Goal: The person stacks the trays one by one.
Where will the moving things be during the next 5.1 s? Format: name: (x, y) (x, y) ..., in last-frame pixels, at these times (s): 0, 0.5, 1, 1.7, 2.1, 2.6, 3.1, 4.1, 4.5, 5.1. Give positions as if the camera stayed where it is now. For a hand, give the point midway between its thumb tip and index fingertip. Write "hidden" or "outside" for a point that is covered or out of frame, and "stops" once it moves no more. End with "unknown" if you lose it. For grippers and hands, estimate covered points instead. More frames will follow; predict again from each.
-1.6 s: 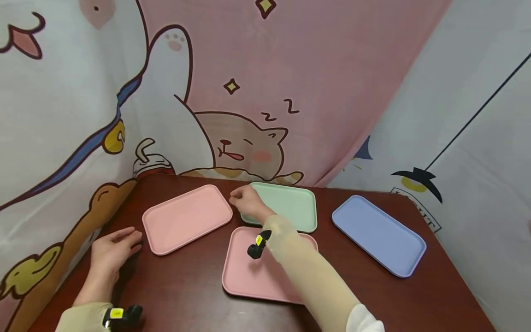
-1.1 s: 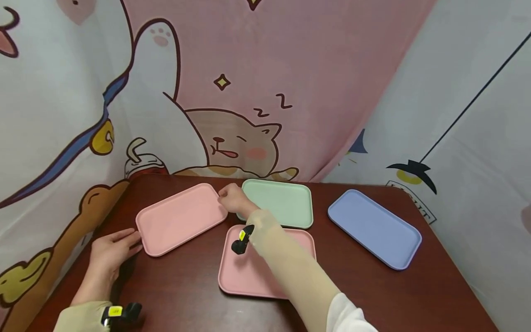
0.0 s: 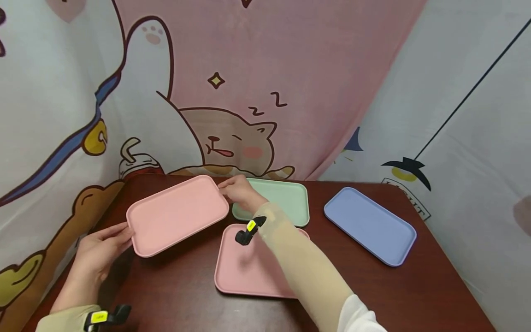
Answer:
pink tray: (178, 215) (187, 213) (203, 211) (223, 213) (234, 218) (248, 226) (258, 235) (269, 247) (269, 249) (268, 253)
left hand: (139, 227) (148, 222) (160, 217) (180, 212) (189, 214) (203, 220) (214, 226) (226, 234) (226, 237) (226, 241)
right hand: (222, 190) (234, 191) (253, 191) (277, 198) (289, 205) (304, 217) (315, 230) (326, 246) (325, 249) (323, 252)

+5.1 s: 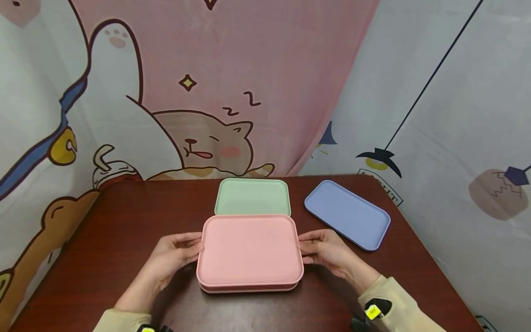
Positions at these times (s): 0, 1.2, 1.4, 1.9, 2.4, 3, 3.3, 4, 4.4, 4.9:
left hand: (207, 241) (208, 248) (208, 247) (208, 248) (208, 249) (208, 248) (205, 237) (215, 210) (221, 203) (223, 196)
right hand: (302, 244) (299, 248) (299, 248) (300, 249) (300, 251) (301, 248) (307, 238) (308, 207) (298, 202) (294, 198)

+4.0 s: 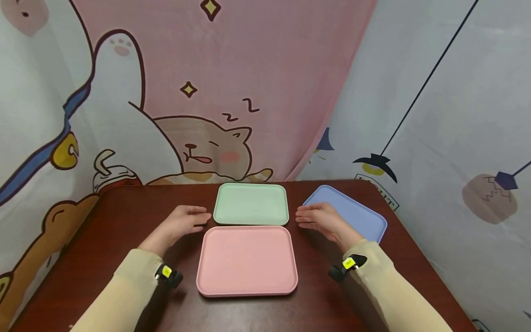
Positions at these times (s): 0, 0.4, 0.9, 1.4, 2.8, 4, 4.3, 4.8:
green tray: (251, 204) (251, 204) (251, 204) (250, 203) (250, 201) (251, 208) (250, 212) (250, 218)
left hand: (214, 214) (220, 206) (222, 200) (220, 199) (216, 198) (214, 205) (213, 209) (211, 215)
right hand: (305, 211) (296, 206) (292, 202) (291, 203) (295, 196) (301, 204) (300, 207) (300, 212)

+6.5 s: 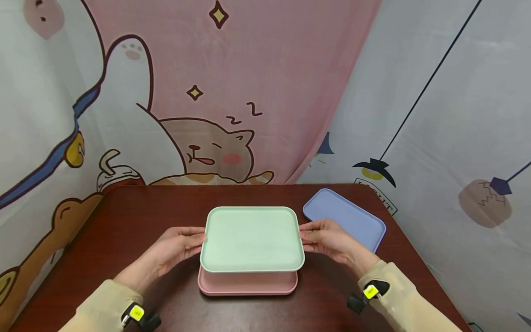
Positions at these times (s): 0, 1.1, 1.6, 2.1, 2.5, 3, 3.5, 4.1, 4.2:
green tray: (252, 239) (250, 253) (248, 256) (249, 257) (249, 258) (247, 258) (247, 260) (257, 256) (257, 256)
left hand: (212, 234) (211, 250) (210, 251) (210, 253) (210, 254) (209, 255) (209, 255) (210, 238) (214, 232)
right hand: (304, 234) (300, 248) (299, 251) (300, 253) (300, 254) (299, 254) (300, 255) (323, 244) (331, 241)

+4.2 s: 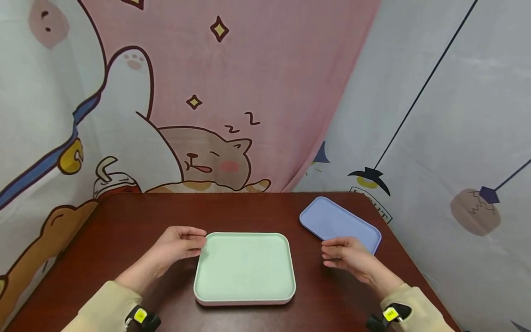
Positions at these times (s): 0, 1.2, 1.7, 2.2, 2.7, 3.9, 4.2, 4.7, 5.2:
left hand: (211, 239) (272, 207) (294, 207) (309, 210) (309, 207) (313, 208) (314, 207) (311, 207) (303, 204)
right hand: (327, 248) (374, 245) (385, 247) (388, 251) (387, 252) (388, 252) (389, 251) (386, 249) (378, 240)

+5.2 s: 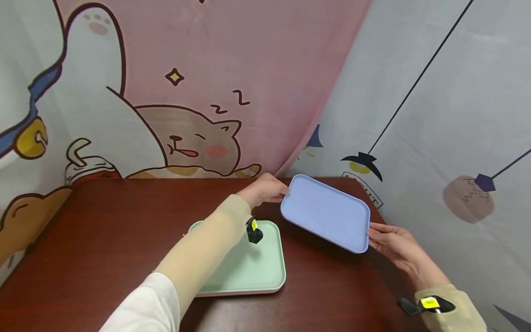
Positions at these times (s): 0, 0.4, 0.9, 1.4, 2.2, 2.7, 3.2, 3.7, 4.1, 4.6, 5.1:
blue tray: (325, 213) (315, 211) (304, 210) (290, 210) (273, 215) (261, 219) (253, 225) (249, 230) (247, 233) (243, 237) (240, 242)
left hand: (295, 193) (284, 192) (270, 194) (253, 197) (230, 207) (216, 212) (209, 221) (204, 225) (202, 228) (200, 233) (197, 239)
right hand: (370, 228) (362, 222) (353, 220) (341, 217) (326, 216) (315, 219) (307, 224) (303, 228) (301, 231) (298, 234) (295, 238)

